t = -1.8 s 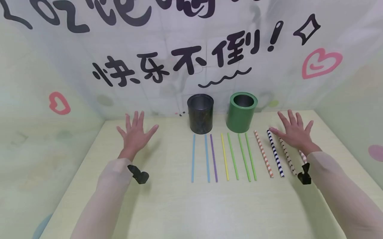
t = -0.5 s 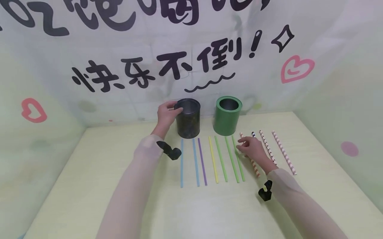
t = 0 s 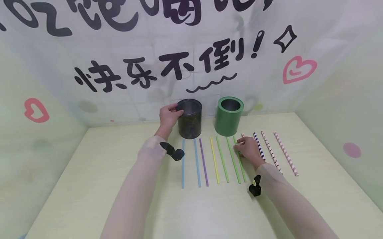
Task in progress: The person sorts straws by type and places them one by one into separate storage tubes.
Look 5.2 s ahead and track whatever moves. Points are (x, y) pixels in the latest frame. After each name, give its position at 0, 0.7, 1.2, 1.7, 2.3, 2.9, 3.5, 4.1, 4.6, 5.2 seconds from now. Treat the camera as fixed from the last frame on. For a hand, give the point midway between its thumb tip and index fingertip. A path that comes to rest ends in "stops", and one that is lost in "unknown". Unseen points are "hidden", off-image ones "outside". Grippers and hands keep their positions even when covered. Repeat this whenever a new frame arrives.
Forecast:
green plastic straw: (240, 159) (237, 159) (239, 159) (243, 148) (234, 132) (212, 102) (193, 78) (190, 98) (186, 104) (185, 105)
right hand: (230, 144) (230, 146) (230, 144) (233, 130) (224, 116) (205, 89) (187, 65) (183, 85) (180, 95) (179, 102)

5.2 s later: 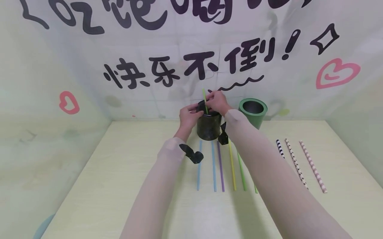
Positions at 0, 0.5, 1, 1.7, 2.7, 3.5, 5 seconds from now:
green plastic straw: (256, 189) (256, 189) (256, 189) (256, 189) (256, 189) (256, 189) (265, 172)
right hand: (200, 102) (198, 105) (199, 105) (210, 102) (237, 133) (244, 143) (243, 144)

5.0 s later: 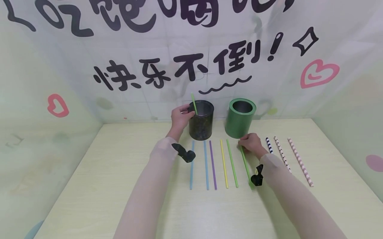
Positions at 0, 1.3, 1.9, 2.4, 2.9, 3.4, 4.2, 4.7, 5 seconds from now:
green plastic straw: (245, 163) (228, 118) (208, 88) (202, 89) (202, 105) (198, 106) stops
right hand: (234, 142) (215, 94) (199, 66) (195, 66) (195, 87) (191, 95) stops

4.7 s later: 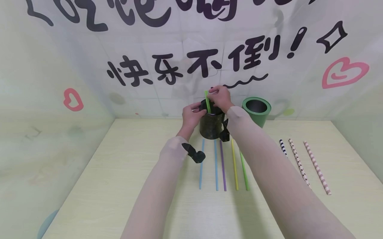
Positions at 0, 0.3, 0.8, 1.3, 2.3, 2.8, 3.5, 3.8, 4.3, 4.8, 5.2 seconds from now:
green plastic straw: (244, 167) (244, 167) (244, 167) (244, 167) (244, 167) (244, 167) (245, 164) (246, 165) (246, 164) (247, 158) (246, 148)
right hand: (203, 94) (205, 94) (209, 100) (223, 115) (235, 139) (233, 141) (232, 142) (232, 142) (234, 141) (233, 132) (230, 122)

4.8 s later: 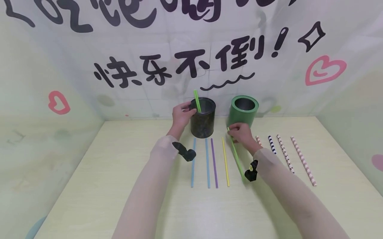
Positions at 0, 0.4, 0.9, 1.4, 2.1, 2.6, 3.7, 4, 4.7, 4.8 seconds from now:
green plastic straw: (236, 155) (234, 145) (228, 120) (213, 88) (206, 90) (206, 104) (201, 104) stops
right hand: (223, 130) (220, 120) (214, 93) (206, 63) (199, 70) (199, 90) (193, 93) (195, 93) (201, 99) (203, 102)

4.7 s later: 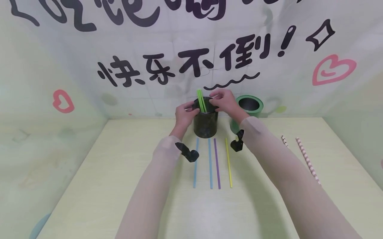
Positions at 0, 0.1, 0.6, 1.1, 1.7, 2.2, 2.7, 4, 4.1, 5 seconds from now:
yellow plastic straw: (229, 163) (229, 163) (229, 163) (229, 163) (229, 163) (230, 163) (230, 162) (226, 125) (224, 120) (209, 80)
right hand: (204, 99) (206, 102) (216, 120) (221, 137) (220, 141) (220, 142) (221, 140) (216, 99) (215, 94) (202, 55)

